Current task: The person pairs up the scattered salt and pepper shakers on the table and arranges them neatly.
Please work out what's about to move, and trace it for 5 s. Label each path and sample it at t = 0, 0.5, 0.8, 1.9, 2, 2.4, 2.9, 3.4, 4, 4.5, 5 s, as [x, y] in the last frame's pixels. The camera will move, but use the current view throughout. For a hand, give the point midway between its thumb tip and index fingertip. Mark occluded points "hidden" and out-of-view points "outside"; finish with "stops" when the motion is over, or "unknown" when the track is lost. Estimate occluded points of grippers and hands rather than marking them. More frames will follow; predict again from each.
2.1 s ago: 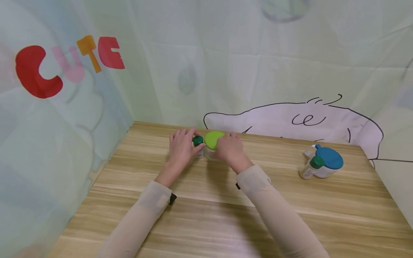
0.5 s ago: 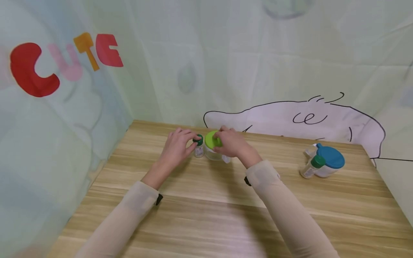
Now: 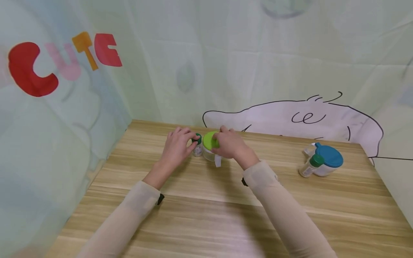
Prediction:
left hand: [191, 141] [191, 141] [191, 141] [190, 141] [190, 141] [189, 141] [191, 140] [194, 137] [200, 140] [208, 145] [219, 150]
right hand: [204, 145] [204, 146] [203, 146] [203, 144] [203, 145] [203, 145] [203, 144] [206, 139] [228, 142] [251, 142] [269, 144]

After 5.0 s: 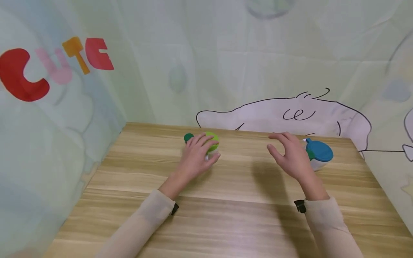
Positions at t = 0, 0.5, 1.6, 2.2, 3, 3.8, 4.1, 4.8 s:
left hand: [212, 148] [225, 151] [252, 154] [262, 157] [277, 158] [300, 157] [304, 158] [303, 158]
right hand: [260, 141] [285, 136] [311, 142] [308, 150] stops

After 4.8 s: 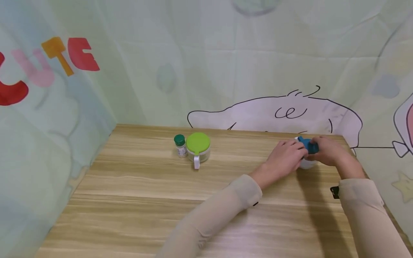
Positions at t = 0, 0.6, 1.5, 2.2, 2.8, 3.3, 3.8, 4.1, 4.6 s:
small shaker with dark green cap: [300, 157] [300, 157] [292, 155] [278, 151] [259, 147] [250, 147] [245, 148] stops
left hand: [295, 157] [295, 158] [288, 155] [274, 149] [256, 144] [248, 142] [241, 143] stops

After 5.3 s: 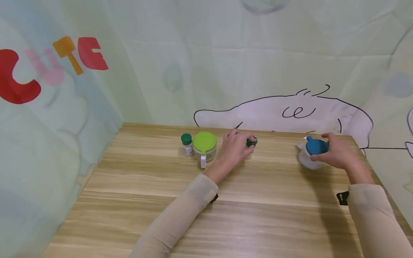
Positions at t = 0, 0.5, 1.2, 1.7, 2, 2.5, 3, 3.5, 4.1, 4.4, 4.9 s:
jar with blue lid: [314, 153] [311, 152] [290, 148] [274, 149] [268, 149] stops
right hand: [307, 146] [303, 144] [281, 141] [265, 142] [260, 142] [257, 142] [258, 141] [257, 147] stops

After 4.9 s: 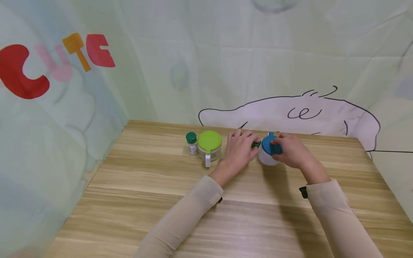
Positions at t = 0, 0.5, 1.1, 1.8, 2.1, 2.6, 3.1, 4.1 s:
right hand: [263, 150] [262, 149] [259, 148] [262, 149] [259, 141] [258, 144] [259, 145] [259, 148]

